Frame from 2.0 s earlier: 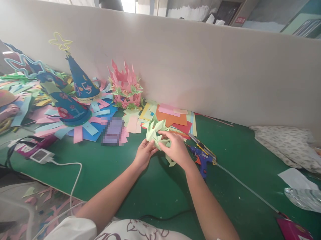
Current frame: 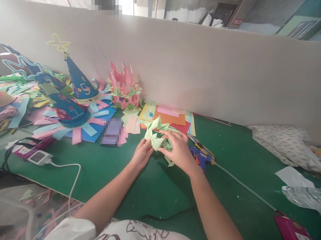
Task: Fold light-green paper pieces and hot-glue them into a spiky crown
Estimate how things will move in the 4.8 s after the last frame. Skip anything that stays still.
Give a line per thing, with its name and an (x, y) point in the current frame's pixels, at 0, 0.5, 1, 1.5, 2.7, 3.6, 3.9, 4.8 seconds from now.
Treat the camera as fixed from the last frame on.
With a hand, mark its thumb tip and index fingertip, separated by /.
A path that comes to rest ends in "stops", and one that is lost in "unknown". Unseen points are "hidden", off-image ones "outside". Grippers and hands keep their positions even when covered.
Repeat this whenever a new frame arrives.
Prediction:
light-green spiky paper crown: (160, 133) (167, 127) (169, 131) stops
blue hot glue gun: (202, 157) (202, 157) (198, 155) (200, 158) (186, 159) stops
left hand: (151, 138)/(151, 136) (156, 143)/(153, 138) (165, 158)/(172, 152) (166, 159)/(170, 160) (163, 148)/(164, 147) (161, 147)/(159, 155) (161, 147)/(160, 154) (159, 144)/(161, 147)
right hand: (161, 147)/(159, 132) (166, 135)/(159, 124) (198, 159)/(202, 158) (198, 167)/(202, 165) (187, 166)/(186, 173) (185, 167)/(186, 173) (186, 167)/(187, 175) (187, 167)/(189, 176)

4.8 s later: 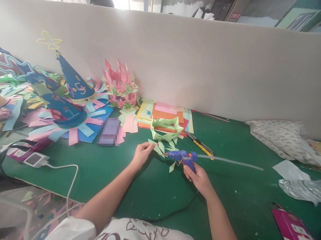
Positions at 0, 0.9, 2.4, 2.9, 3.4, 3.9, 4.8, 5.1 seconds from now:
light-green spiky paper crown: (167, 129) (167, 129) (167, 129) (155, 130) (157, 135) stops
blue hot glue gun: (184, 157) (191, 156) (196, 157) stops
folded light-green paper piece: (156, 148) (154, 145) (159, 147) (162, 145) (168, 130) (164, 130) (160, 135) (160, 135)
left hand: (156, 142)/(159, 146) (154, 141)/(156, 145) (151, 141)/(149, 137) (151, 139)/(151, 138) (154, 141)/(154, 142) stops
right hand: (184, 165)/(187, 173) (190, 165)/(190, 163) (157, 135)/(157, 140) (163, 131)/(161, 136) (175, 120)/(173, 122) (168, 123)/(166, 126) (164, 130)/(162, 132) (163, 131)/(161, 133)

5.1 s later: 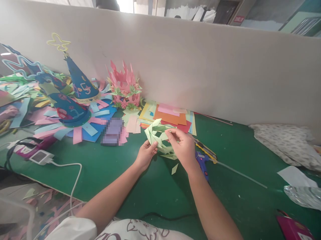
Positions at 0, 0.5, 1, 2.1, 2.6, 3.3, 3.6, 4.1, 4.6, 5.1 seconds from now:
right hand: (168, 132)/(165, 134) (167, 133)/(165, 135) (167, 134)/(165, 135) (165, 133)/(163, 133) (161, 140)/(160, 124) (159, 141)/(159, 125) (159, 141)/(159, 124) (160, 140)/(161, 123) stops

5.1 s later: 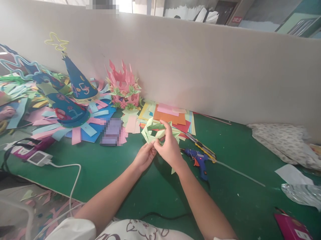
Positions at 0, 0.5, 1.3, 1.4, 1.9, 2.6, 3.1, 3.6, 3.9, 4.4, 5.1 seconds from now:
blue hot glue gun: (199, 158) (199, 158) (199, 158) (199, 158) (199, 158) (204, 156) (197, 157) (193, 160) (190, 162) stops
folded light-green paper piece: (173, 171) (173, 171) (173, 171) (173, 171) (173, 171) (177, 169) (167, 153) (166, 152) (167, 154) stops
left hand: (154, 141)/(157, 141) (155, 141)/(157, 141) (149, 137)/(148, 138) (147, 136)/(146, 137) (151, 140)/(149, 140) (174, 171)/(173, 169) (166, 154)/(165, 154) (162, 149)/(162, 150) stops
right hand: (159, 141)/(160, 121) (160, 140)/(161, 121) (169, 137)/(176, 119) (177, 141)/(180, 127) (201, 166)/(203, 164) (203, 167)/(207, 162) (195, 168)/(194, 166) (191, 168)/(189, 172) (188, 168)/(186, 172) (188, 168)/(186, 172) (187, 169)/(188, 175)

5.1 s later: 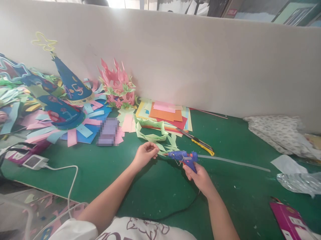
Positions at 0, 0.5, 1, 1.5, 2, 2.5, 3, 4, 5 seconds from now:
blue hot glue gun: (185, 158) (186, 158) (187, 158) (201, 151) (197, 153) (194, 152) stops
folded light-green paper piece: (162, 153) (161, 152) (160, 151) (162, 152) (160, 154) (159, 159) (158, 160) (150, 139) (155, 132)
left hand: (160, 148)/(157, 149) (159, 147)/(156, 148) (158, 146)/(155, 148) (159, 147)/(156, 148) (160, 148)/(157, 150) (161, 152)/(159, 149) (161, 151)/(155, 149) (143, 137)/(144, 139) (148, 138)/(149, 136)
right hand: (184, 164)/(186, 171) (185, 165)/(186, 171) (186, 164)/(187, 170) (196, 157)/(196, 157) (196, 157)/(199, 163) (167, 150)/(162, 148) (160, 152)/(157, 152) (156, 134)/(158, 136) (161, 131)/(161, 132)

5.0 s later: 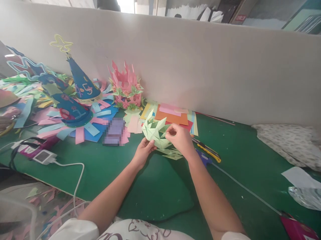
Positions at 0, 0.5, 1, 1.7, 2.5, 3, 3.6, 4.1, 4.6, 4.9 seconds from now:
light-green spiky paper crown: (158, 135) (158, 135) (158, 134) (157, 134) (157, 134) (160, 133) (161, 120) (158, 123) stops
left hand: (154, 140)/(155, 138) (154, 140)/(155, 138) (154, 139)/(154, 138) (154, 139)/(153, 137) (153, 139)/(154, 136) (153, 139)/(154, 138) (153, 140)/(151, 139) (160, 147)/(162, 147) (167, 155)/(170, 149) (163, 149)/(163, 148)
right hand: (168, 134)/(168, 135) (166, 135)/(165, 135) (164, 135)/(164, 135) (164, 136)/(164, 136) (161, 141)/(161, 132) (161, 140)/(160, 132) (158, 125)/(156, 117) (190, 146)/(193, 151) (197, 166)/(206, 166) (201, 162)/(203, 159)

